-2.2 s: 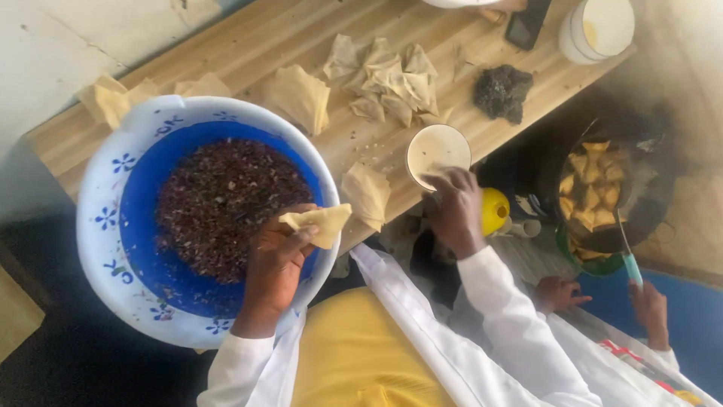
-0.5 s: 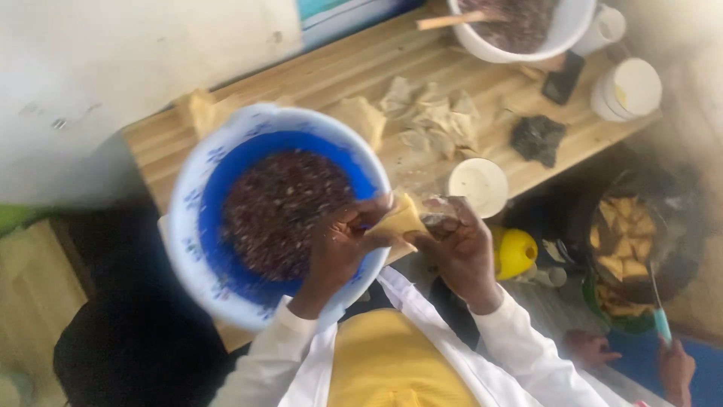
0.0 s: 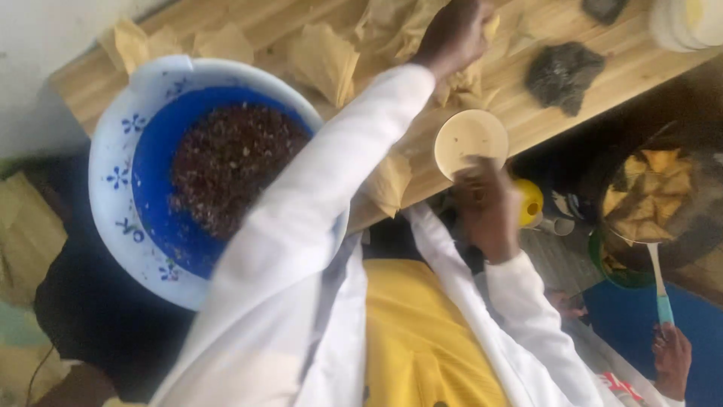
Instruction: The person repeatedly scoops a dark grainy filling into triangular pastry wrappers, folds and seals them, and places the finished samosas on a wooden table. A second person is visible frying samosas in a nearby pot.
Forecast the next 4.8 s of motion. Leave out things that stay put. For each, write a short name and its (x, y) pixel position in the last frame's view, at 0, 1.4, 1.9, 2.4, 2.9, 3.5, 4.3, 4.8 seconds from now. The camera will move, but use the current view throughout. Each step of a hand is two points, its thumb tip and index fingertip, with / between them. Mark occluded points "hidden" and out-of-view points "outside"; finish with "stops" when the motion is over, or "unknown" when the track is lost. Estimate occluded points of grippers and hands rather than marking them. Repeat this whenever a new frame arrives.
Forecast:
triangular samosa wrapper: (390, 182) (309, 230) (256, 278) (208, 286) (216, 299) (233, 315) (207, 295) (239, 260)
left hand: (483, 36)/(482, 23) (294, 254)/(269, 211) (272, 356)/(207, 249) (208, 347)/(134, 295) (205, 361)/(153, 308) (269, 306)/(252, 263) (204, 336)/(141, 288) (247, 299)/(190, 246)
right hand: (454, 182)/(463, 164) (292, 255)/(277, 243) (200, 254)/(166, 246) (308, 166)/(303, 159) (306, 226)/(304, 220) (100, 364)/(41, 341) (312, 190)/(309, 183) (332, 225)/(323, 221)

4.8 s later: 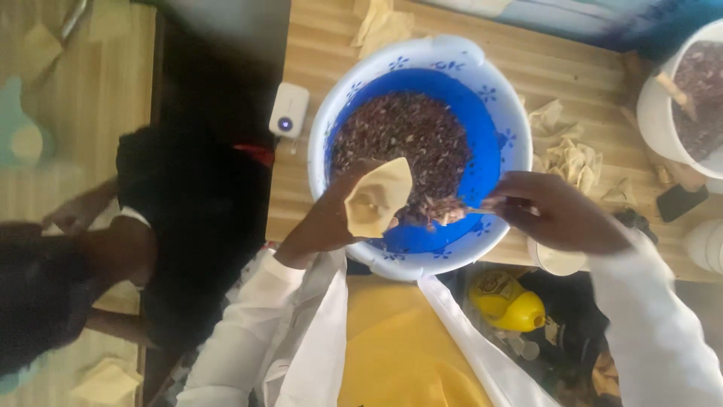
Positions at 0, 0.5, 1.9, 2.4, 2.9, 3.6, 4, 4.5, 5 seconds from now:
triangular samosa wrapper: (378, 198) (416, 201) (449, 213) (434, 191) (452, 229) (467, 197) (489, 196) (524, 238) (521, 212)
small metal spoon: (463, 210) (468, 144) (420, 145) stops
left hand: (393, 229)/(386, 163) (419, 241)/(431, 168) (447, 258)/(455, 191) (435, 230)/(441, 212) (458, 260)/(480, 228) (466, 200)/(464, 184) (490, 211)/(488, 185) (500, 251)/(535, 225) (534, 238)/(540, 197)
right hand: (498, 209)/(486, 203) (505, 178)/(498, 161) (487, 185)/(513, 150) (452, 241)/(439, 190) (481, 251)/(488, 217) (507, 258)/(522, 240) (510, 242)/(536, 235) (575, 305)/(589, 257) (515, 240)/(555, 212)

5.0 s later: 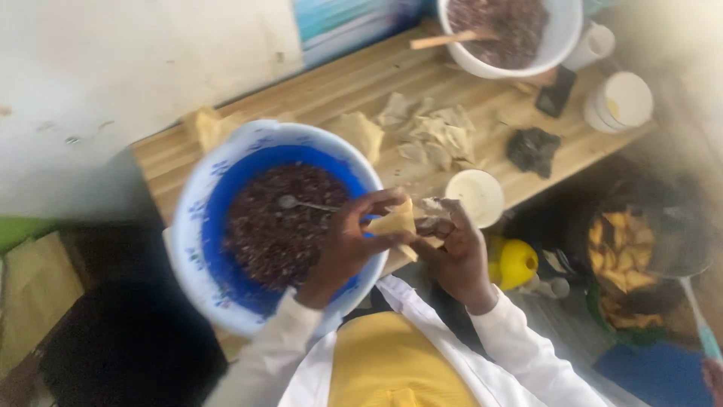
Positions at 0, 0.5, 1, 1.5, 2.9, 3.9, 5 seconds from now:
triangular samosa wrapper: (394, 220) (458, 119) hidden hidden hidden hidden hidden
triangular samosa wrapper: (434, 197) (434, 197) (424, 192) (334, 251) (205, 324) (290, 276) (321, 270)
small metal spoon: (305, 205) (305, 205) (305, 205) (305, 205) (344, 231) (339, 244) (315, 226)
left hand: (406, 239)/(400, 202) (459, 135)/(463, 115) (408, 202)/(404, 179) (355, 235)/(347, 215) (262, 332)/(233, 275) (324, 285)/(296, 237) (339, 284)/(347, 255)
right hand: (407, 243)/(425, 204) (433, 239)/(436, 218) (435, 200)/(440, 184) (386, 230)/(386, 203) (369, 225)/(358, 222) (356, 275)/(336, 254) (329, 292)/(318, 261)

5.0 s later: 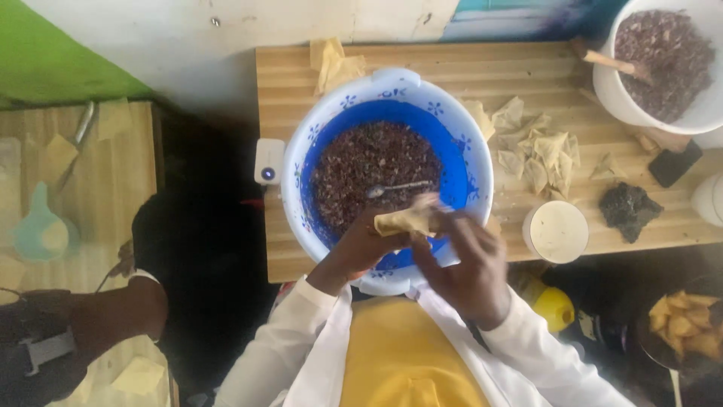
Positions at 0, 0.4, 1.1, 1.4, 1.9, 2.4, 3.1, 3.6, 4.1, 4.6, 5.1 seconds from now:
triangular samosa wrapper: (404, 222) (407, 239) (467, 188) (486, 172) (481, 175) (495, 200) (477, 205) (498, 212) (500, 228) (479, 208) (480, 203)
left hand: (419, 240)/(433, 216) (426, 263)/(443, 225) (451, 211)/(454, 201) (426, 174)/(429, 169) (426, 201)/(428, 198) (505, 216)/(504, 169) (468, 242)/(476, 216) (482, 232)/(489, 221) (512, 226)/(524, 218) (469, 207)/(470, 193) (476, 214)/(483, 193)
right hand: (415, 243)/(419, 209) (437, 255)/(439, 227) (487, 236)/(512, 212) (486, 209)/(501, 188) (482, 159)/(502, 131) (530, 181)/(559, 142) (504, 249)/(520, 199) (510, 235)/(536, 209) (490, 249)/(515, 227) (503, 252)/(515, 234) (504, 233)/(528, 224)

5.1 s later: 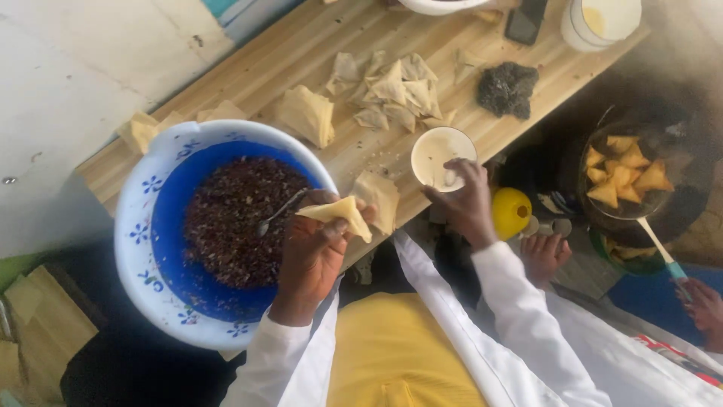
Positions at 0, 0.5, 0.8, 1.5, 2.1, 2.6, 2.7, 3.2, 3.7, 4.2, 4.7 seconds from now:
triangular samosa wrapper: (339, 215) (395, 231) (360, 230) (347, 229) (344, 217) (414, 197) (421, 151) hidden hidden hidden hidden
triangular samosa wrapper: (377, 199) (377, 199) (377, 199) (377, 199) (377, 199) (377, 199) (377, 199) (374, 179) (348, 171) (291, 255) (215, 332)
left hand: (346, 225)/(341, 199) (396, 248)/(391, 213) (386, 236)/(381, 211) (372, 223)/(364, 206) (365, 221)/(363, 197) (423, 219)/(422, 192) (433, 159)/(421, 138) (436, 90)/(434, 59) (352, 213)/(343, 186) (312, 245)/(300, 216) (302, 317)/(246, 248)
right hand: (425, 190)/(442, 166) (403, 269)/(411, 222) (393, 236)/(387, 222) (370, 229)/(355, 212) (352, 250)/(348, 221) (416, 217)/(435, 178) (428, 192)/(451, 157) (378, 214)/(372, 193) (389, 180)/(399, 140) (332, 233)/(326, 205) (250, 256)/(223, 235)

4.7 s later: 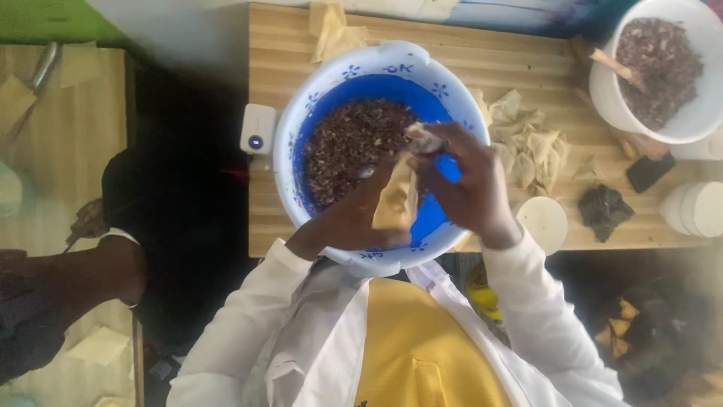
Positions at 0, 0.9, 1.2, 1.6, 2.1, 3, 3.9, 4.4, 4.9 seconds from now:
triangular samosa wrapper: (396, 197) (283, 191) (296, 184) (358, 179) (405, 210) (408, 208) (436, 210) (442, 204) (416, 182)
small metal spoon: (369, 172) (377, 193) (379, 200) (423, 187) (405, 170) (378, 147) stops
left hand: (405, 241)/(398, 152) (310, 204)/(286, 152) (313, 203)/(296, 154) (375, 196)/(367, 147) (425, 233)/(424, 176) (420, 230)/(430, 222) (460, 237)/(466, 228) (457, 190)/(470, 169) (426, 183)/(424, 167)
right hand: (419, 161)/(418, 127) (423, 196)/(419, 191) (395, 203)/(379, 199) (433, 205)/(427, 188) (432, 180)/(447, 144) (425, 223)/(431, 195) (464, 222)/(467, 185) (456, 215)/(473, 187) (504, 239)/(518, 222)

